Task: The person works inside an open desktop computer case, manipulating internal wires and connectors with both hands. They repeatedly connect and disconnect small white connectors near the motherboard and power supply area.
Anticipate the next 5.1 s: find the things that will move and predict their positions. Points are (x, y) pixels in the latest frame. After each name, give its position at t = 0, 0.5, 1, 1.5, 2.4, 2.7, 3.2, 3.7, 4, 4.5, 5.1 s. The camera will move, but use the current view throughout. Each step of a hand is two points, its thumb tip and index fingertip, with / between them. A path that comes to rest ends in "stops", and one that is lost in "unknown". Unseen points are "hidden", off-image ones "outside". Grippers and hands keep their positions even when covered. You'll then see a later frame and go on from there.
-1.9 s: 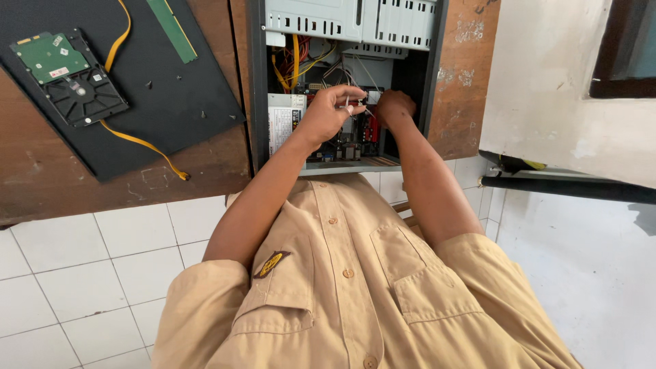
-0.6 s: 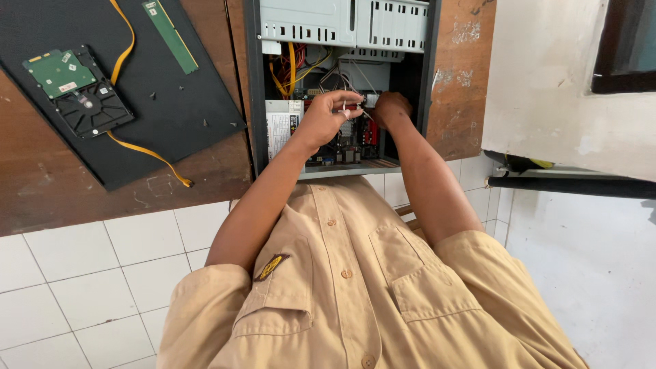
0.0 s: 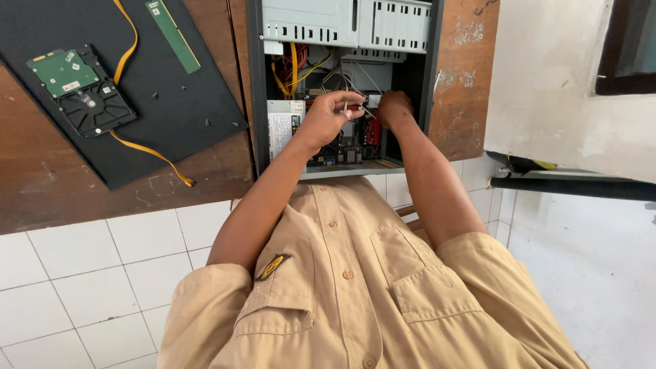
right hand: (396, 122)/(398, 114) (385, 122)/(390, 116) (385, 119)/(390, 113) (384, 123)/(387, 116) (383, 123)/(385, 118) (383, 124)/(386, 117) (393, 111)/(392, 117) (449, 127)/(447, 127) (397, 150)/(391, 143) (367, 155)/(365, 156) (369, 151)/(369, 156)

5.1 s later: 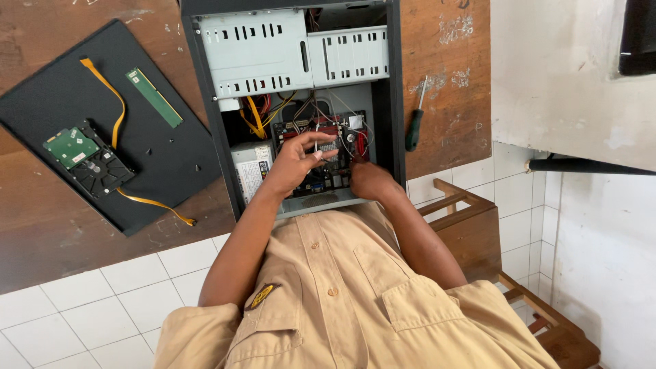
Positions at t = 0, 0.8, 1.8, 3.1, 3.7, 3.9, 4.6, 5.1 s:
left hand: (319, 152)/(332, 137) (320, 155)/(333, 140) (320, 154)/(333, 139) (328, 146)/(335, 147) (319, 139)/(320, 140) stops
right hand: (352, 178)/(356, 180) (368, 152)/(367, 148) (366, 153)/(370, 145) (339, 153)/(342, 151) (358, 150)/(360, 144) (365, 143)/(365, 145) (376, 130)/(368, 136) (384, 135)/(381, 131)

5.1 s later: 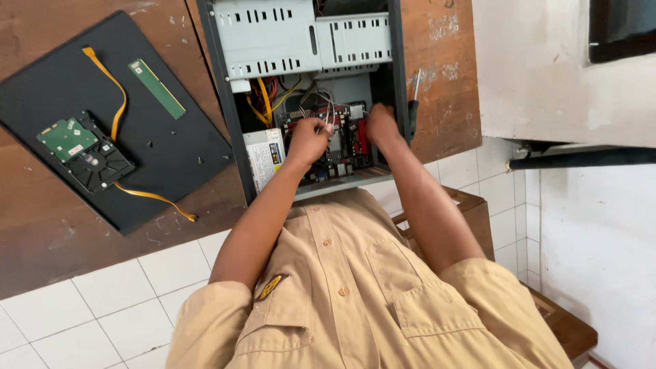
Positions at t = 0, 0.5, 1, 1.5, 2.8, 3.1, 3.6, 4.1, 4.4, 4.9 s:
right hand: (383, 126)/(380, 123) (387, 125)/(384, 119) (375, 125)/(376, 121) (378, 126)/(379, 119) (377, 132)/(374, 119) (373, 128)/(377, 120) (379, 131)/(380, 123) (374, 129)/(375, 118) (378, 130)/(378, 115) (370, 128)/(373, 120)

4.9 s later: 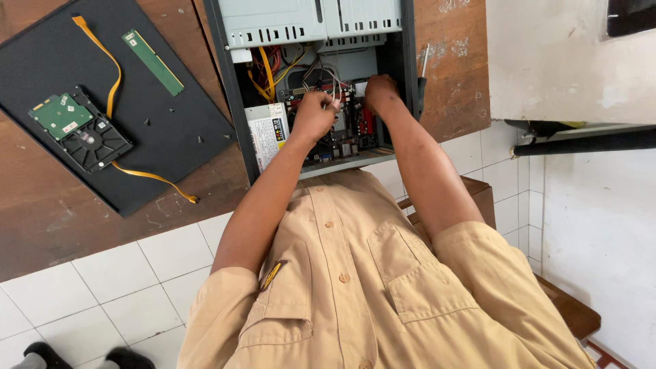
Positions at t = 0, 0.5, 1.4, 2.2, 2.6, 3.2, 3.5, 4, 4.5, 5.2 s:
right hand: (375, 108)/(378, 100) (375, 106)/(379, 99) (371, 106)/(374, 101) (333, 115)/(338, 114) (382, 99)/(383, 105) (383, 100)/(385, 101) (385, 107)/(387, 104) (387, 106)/(390, 103) (381, 106)/(386, 103) (379, 107)/(385, 104)

